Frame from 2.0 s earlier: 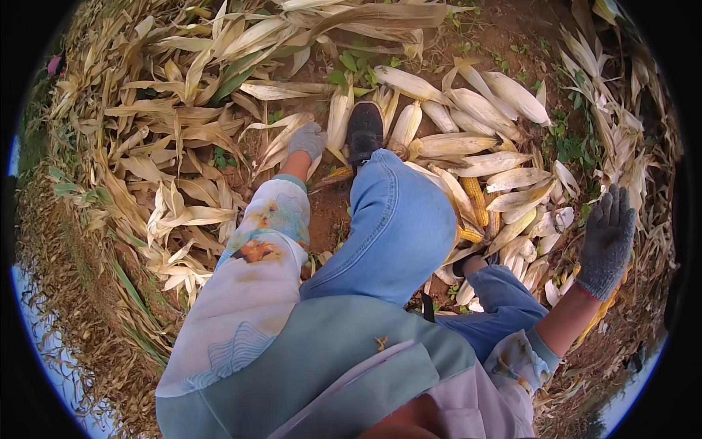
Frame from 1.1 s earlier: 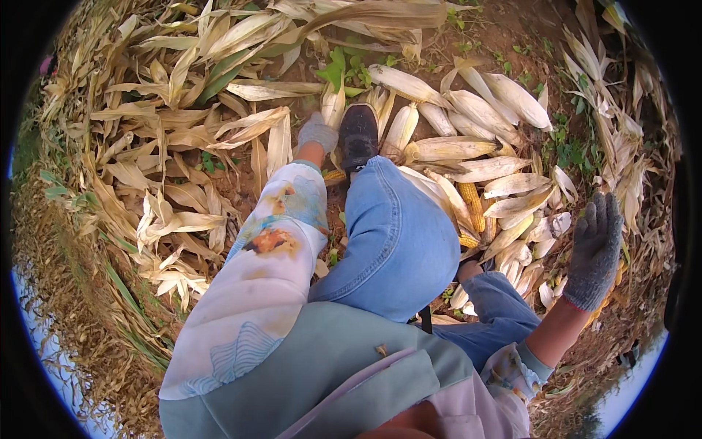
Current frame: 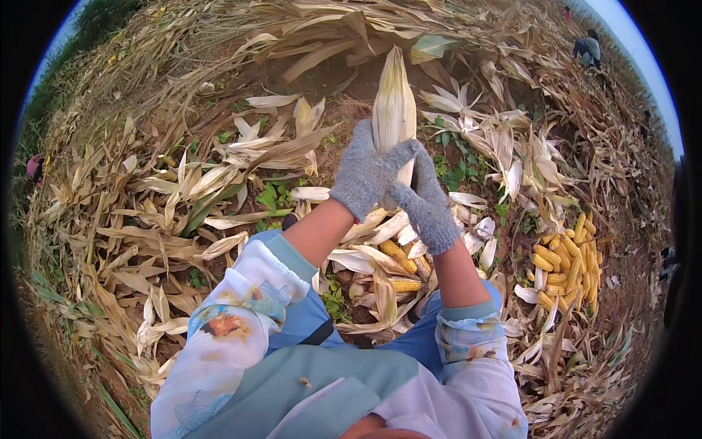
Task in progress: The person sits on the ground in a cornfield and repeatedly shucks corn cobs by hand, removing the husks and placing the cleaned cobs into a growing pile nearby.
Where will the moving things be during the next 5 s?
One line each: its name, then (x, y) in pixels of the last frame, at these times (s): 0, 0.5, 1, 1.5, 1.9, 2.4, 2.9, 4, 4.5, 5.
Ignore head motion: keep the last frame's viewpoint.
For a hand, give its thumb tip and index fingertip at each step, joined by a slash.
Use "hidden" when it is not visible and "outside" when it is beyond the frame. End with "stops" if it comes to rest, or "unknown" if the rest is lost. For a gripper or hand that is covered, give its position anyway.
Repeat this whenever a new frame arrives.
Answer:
large ear of corn: (394, 123) (398, 164) (379, 164) (377, 165) (372, 164) (363, 160) (388, 167) (437, 161) (456, 161) (390, 192)
left hand: (408, 143)/(383, 126) (364, 116)/(372, 115) (355, 129)/(357, 129) (356, 142)/(358, 134) (343, 123)/(359, 126) (347, 132)/(359, 130) (345, 137)/(361, 134) (360, 141)/(372, 146) (339, 144)/(350, 139) (379, 150)/(376, 141)
right hand: (388, 187)/(412, 142) (403, 203)/(413, 166) (384, 210)/(402, 167) (379, 208)/(394, 166) (374, 208)/(389, 167) (369, 201)/(386, 157) (378, 180)/(388, 164) (442, 155)/(431, 150) (460, 153)/(463, 151) (383, 201)/(394, 173)

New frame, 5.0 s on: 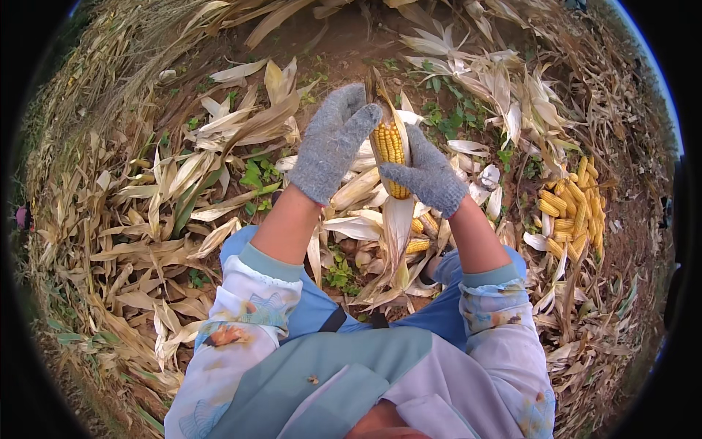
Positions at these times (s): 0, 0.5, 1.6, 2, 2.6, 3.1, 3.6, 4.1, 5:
large ear of corn: (391, 154) (383, 131) (432, 119) (462, 109) (456, 113) (435, 114) (446, 119) (440, 116) (398, 134)
bunch of pale corn husk: hidden hidden (364, 126) (353, 111) (391, 179) (396, 224) (404, 205) (408, 204) (411, 65)
left hand: (372, 107)/(367, 96) (329, 94)/(353, 92) (317, 96)/(359, 90) (274, 97)/(296, 80) (382, 133)/(364, 100) (426, 143)/(411, 118) (365, 95)/(356, 88) (400, 126)/(397, 110) (387, 108)/(413, 111)
right hand: (383, 166)/(391, 130) (395, 149)/(409, 114) (462, 113)/(437, 108) (486, 103)/(473, 99) (473, 108)/(467, 93) (455, 113)/(430, 101) (473, 108)/(448, 92) (441, 116)/(445, 91) (401, 159)/(392, 125)

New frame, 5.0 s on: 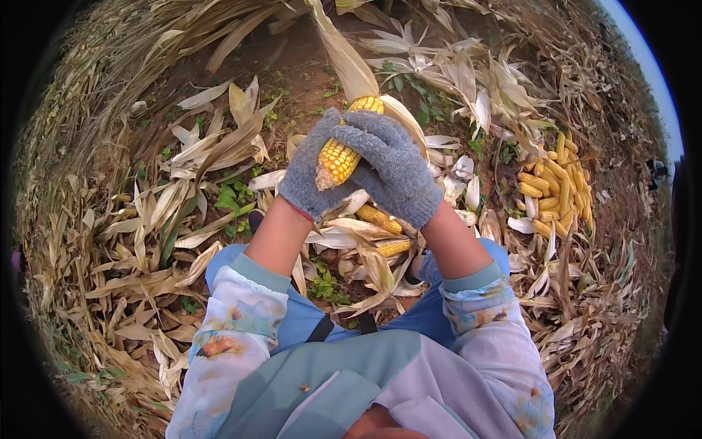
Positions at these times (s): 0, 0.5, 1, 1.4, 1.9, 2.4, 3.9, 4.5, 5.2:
large ear of corn: (349, 143) (375, 166) (388, 175) (390, 179) (399, 178) (377, 191) (404, 129) (418, 114) (424, 113)
bunch of pale corn husk: (353, 71) (439, 115) (419, 110) (428, 92) (448, 97) (467, 101) hidden hidden hidden
left hand: (335, 119)/(365, 117) (389, 188)/(376, 152) (388, 212)/(382, 160) (391, 216)/(381, 164) (409, 211)/(394, 175) (393, 199)/(392, 194) (395, 177)/(385, 154) (410, 169)/(402, 171) (406, 168)/(402, 181)
right hand: (355, 167)/(339, 136) (384, 128)/(376, 126) (422, 99)/(402, 102) (428, 94)/(413, 104) (446, 97)/(431, 101) (475, 90)/(456, 89) (408, 120)/(388, 118) (393, 130)/(414, 111) (423, 117)/(412, 105)

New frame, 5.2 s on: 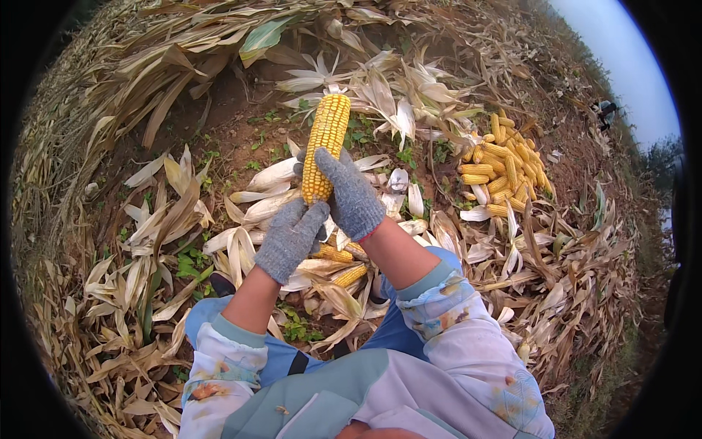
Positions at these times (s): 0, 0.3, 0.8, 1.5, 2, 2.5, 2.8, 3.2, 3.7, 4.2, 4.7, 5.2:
large ear of corn: (326, 148) (324, 151) (338, 176) hidden hidden hidden hidden hidden hidden hidden hidden hidden
ear of corn with brown silk: (276, 173) (276, 173) (276, 173) (276, 173) (276, 173) (276, 173) (276, 182) (300, 193) (288, 170) (252, 188) (254, 203) (250, 195)
left hand: (321, 205)/(322, 217) (317, 202)/(318, 218) (301, 199)/(301, 212) (209, 169)/(213, 163) (150, 188)/(163, 175) (145, 209)/(157, 195) (160, 205)/(174, 193) (175, 192)/(191, 184) (213, 166)/(220, 154) (198, 169)/(209, 156) (198, 173)/(213, 161) (194, 168)/(207, 155)
right hand: (322, 154)/(316, 144) (317, 161)/(317, 149) (352, 158)/(336, 168) (418, 114)/(402, 109) (347, 137)/(340, 132) (296, 182)/(299, 167) (298, 176)/(292, 161) (303, 210)/(316, 203) (307, 211)/(307, 183) (284, 228)/(291, 180) (282, 235)/(285, 184) (272, 239)/(283, 186)

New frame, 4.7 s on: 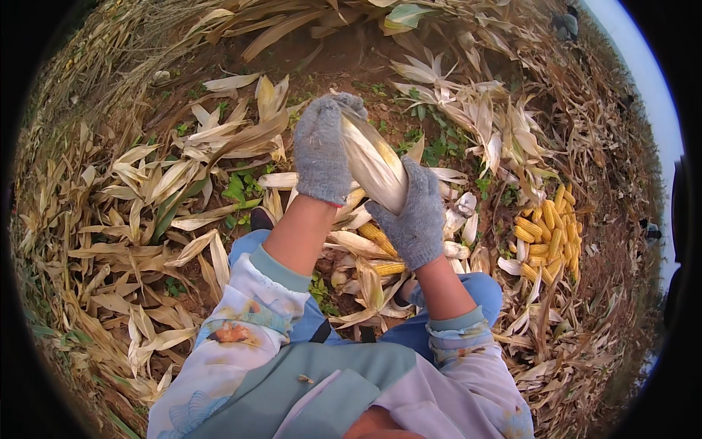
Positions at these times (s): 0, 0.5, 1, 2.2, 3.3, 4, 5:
ear of corn with brown silk: (373, 162) (370, 153) (378, 151) (372, 162) (431, 156) (426, 151) (380, 153)
left hand: (330, 106)/(347, 103) (324, 99)/(342, 94) (341, 94)/(350, 92) (331, 124)/(338, 125) (375, 154)/(387, 169) (363, 136)/(350, 114) (333, 112)/(353, 108)
right hand: (376, 204)/(406, 160) (366, 204)/(396, 160) (367, 201)/(396, 161) (356, 190)/(395, 160) (457, 131)/(437, 128) (443, 131)/(437, 127) (365, 158)/(399, 123)

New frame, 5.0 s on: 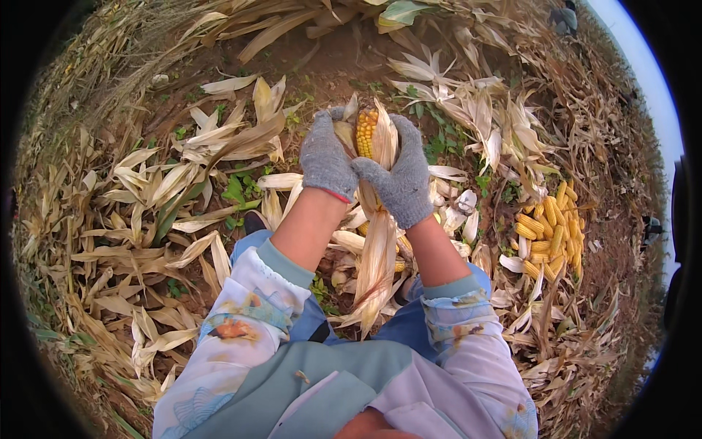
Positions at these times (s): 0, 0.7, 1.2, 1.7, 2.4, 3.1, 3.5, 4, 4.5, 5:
ear of corn with brown silk: (373, 154) (471, 139) (514, 130) (518, 116) (369, 194) (374, 184) (374, 184) (371, 167) (376, 172) (374, 151)
left hand: (326, 113)/(346, 108) (297, 111)/(310, 117) (294, 106)/(294, 101) (289, 94)/(298, 88) (338, 132)/(370, 140) (343, 116)/(363, 119) (353, 123)/(363, 123) (315, 116)/(338, 123) (390, 139)/(389, 126) (325, 112)/(340, 114)
right hand: (357, 159)/(392, 123) (494, 125)/(479, 121) (521, 114)/(562, 111) (513, 110)/(554, 87) (352, 199)/(370, 155) (366, 186)/(378, 151) (369, 182)/(375, 148) (361, 165)/(382, 141) (367, 171)/(387, 137) (370, 159)/(389, 137)

